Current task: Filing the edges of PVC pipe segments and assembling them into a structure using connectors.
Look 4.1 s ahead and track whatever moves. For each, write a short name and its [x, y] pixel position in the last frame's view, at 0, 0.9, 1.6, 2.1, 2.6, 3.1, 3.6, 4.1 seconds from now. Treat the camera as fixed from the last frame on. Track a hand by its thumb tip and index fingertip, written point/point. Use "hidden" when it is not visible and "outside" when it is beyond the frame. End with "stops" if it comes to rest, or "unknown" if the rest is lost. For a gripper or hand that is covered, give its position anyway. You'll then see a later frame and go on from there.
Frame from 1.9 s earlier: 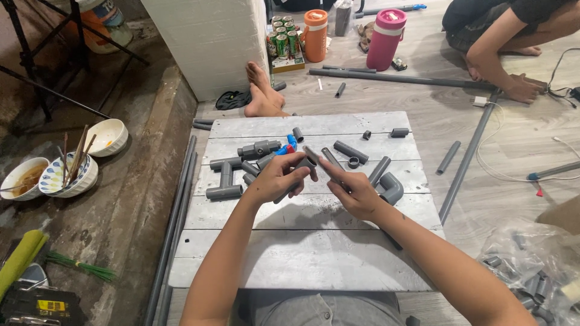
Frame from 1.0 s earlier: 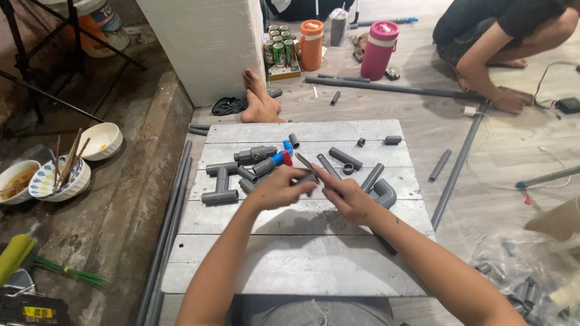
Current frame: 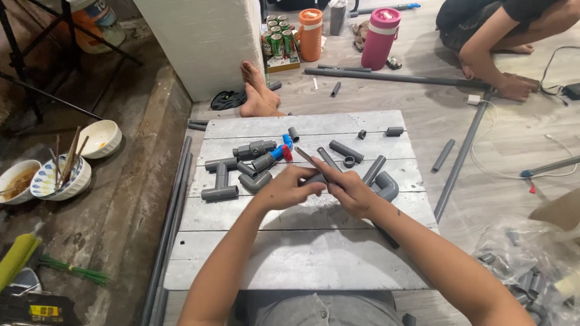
short gray PVC pipe segment: [310, 182] [294, 169] [309, 184] [304, 179] [298, 177] [297, 175] [291, 170] [291, 170]
left hand: [325, 186]/[320, 191] [308, 172]/[313, 168] [323, 191]/[319, 192] [320, 188]/[313, 189] [317, 188]/[314, 188] [317, 185]/[313, 188] [310, 174]/[308, 181] [309, 172]/[317, 168]
right hand: [330, 183]/[312, 156] [331, 191]/[312, 162] stops

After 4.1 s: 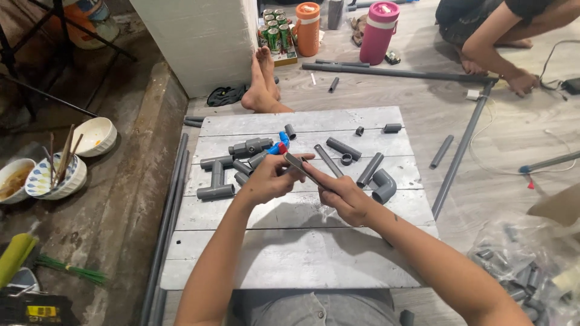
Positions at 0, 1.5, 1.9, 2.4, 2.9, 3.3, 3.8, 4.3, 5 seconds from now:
short gray PVC pipe segment: [286, 168] [305, 179] [293, 172] [295, 172] [300, 171] [298, 168] [301, 171] [308, 176] [307, 170]
flat metal file with black handle: [308, 173] [312, 165] [310, 171] [311, 170] [335, 153] [326, 156] [313, 164] [313, 161] [318, 156]
left hand: [305, 170]/[312, 165] [317, 186]/[313, 191] [313, 178]/[308, 185] [313, 179]/[316, 175] [310, 177]/[319, 163] [310, 174]/[315, 157] [314, 178]/[313, 171] [319, 182]/[322, 178] [320, 172]/[321, 154]
right hand: [327, 190]/[304, 163] [330, 187]/[309, 156] [329, 193]/[305, 163] [329, 188]/[305, 159] [342, 167]/[330, 133] [339, 176]/[323, 143] [329, 183]/[310, 154] [328, 184]/[309, 152] [335, 174]/[326, 137]

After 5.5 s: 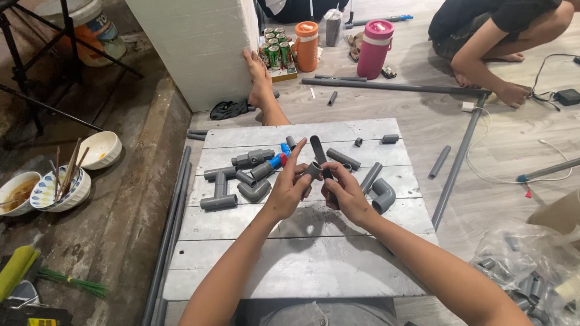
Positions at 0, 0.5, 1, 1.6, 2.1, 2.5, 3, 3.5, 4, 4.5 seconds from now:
short gray PVC pipe segment: [309, 174] [327, 192] [330, 198] [326, 179] [326, 177] [330, 172] [327, 173] [323, 181] [332, 172] [334, 168]
flat metal file with black handle: [322, 160] [324, 157] [292, 166] [320, 166] [318, 166] [318, 167] [318, 168] [316, 174] [318, 167] [304, 169]
left hand: [309, 175]/[305, 140] [300, 160]/[297, 185] [289, 153]/[303, 163] [309, 179]/[322, 159] [304, 179]/[317, 160] [303, 178]/[317, 161] [303, 179]/[317, 163] [305, 181]/[321, 166] [303, 179]/[319, 161] [294, 181]/[302, 170]
right hand: [329, 179]/[319, 168] [335, 172]/[320, 173] [324, 172]/[310, 184] [322, 178]/[322, 186] [320, 177]/[322, 186] [324, 175]/[327, 184] [321, 176]/[323, 187] [315, 184]/[321, 197] [327, 171]/[327, 186] [336, 181]/[332, 152]

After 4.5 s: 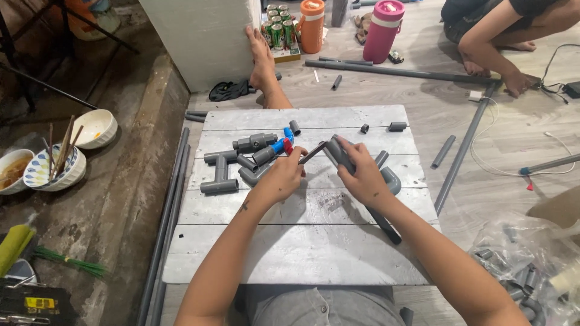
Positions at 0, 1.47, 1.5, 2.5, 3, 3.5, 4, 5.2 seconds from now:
short gray PVC pipe segment: [340, 156] [328, 171] [330, 168] [329, 167] [322, 172] [333, 158] [321, 171] [332, 159]
flat metal file with black handle: [309, 156] [310, 197] [310, 197] [310, 197] [307, 200] [313, 195] [306, 199] [311, 195]
left hand: [298, 168]/[307, 156] [308, 202]/[309, 188] stops
right hand: [341, 169]/[338, 138] [318, 174]/[324, 160] [319, 173]/[324, 159] [317, 171]/[322, 155] [311, 179]/[316, 160] [322, 163]/[329, 147] [309, 178]/[315, 161] [323, 164]/[329, 150]

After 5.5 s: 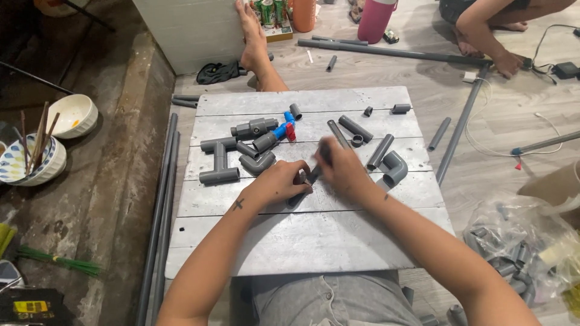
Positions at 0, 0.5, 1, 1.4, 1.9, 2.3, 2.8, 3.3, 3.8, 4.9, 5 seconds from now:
right hand: [314, 157]/[319, 144] [317, 150]/[324, 136] [318, 148]/[324, 134] [310, 157]/[316, 143] [311, 158]/[318, 147] [313, 162]/[320, 148] [312, 159]/[319, 144] [315, 149]/[322, 134] [309, 161]/[315, 147] [309, 165]/[312, 151] [312, 157]/[315, 143]

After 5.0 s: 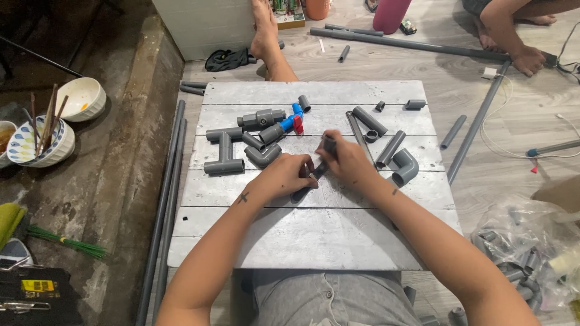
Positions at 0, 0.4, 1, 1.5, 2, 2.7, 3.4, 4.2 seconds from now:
short gray PVC pipe segment: [329, 146] [355, 134] [300, 140] [289, 136] [284, 146] [272, 136] [299, 152] [290, 154]
flat metal file with black handle: [313, 178] [314, 177] [310, 177] [307, 178] [312, 149] [314, 152] [322, 143] [309, 152]
left hand: [314, 185]/[311, 172] [312, 162]/[307, 158] [307, 146]/[311, 132] [299, 141]/[296, 125] [299, 143]/[286, 132] [281, 136]/[283, 116] [315, 152]/[311, 148] [314, 156]/[309, 163]
right hand: [320, 151]/[323, 136] [364, 125]/[359, 122] [323, 152]/[323, 142] [318, 179]/[313, 175] [322, 158]/[312, 144] [319, 163]/[315, 151] [325, 153]/[320, 139] [321, 166]/[309, 149]

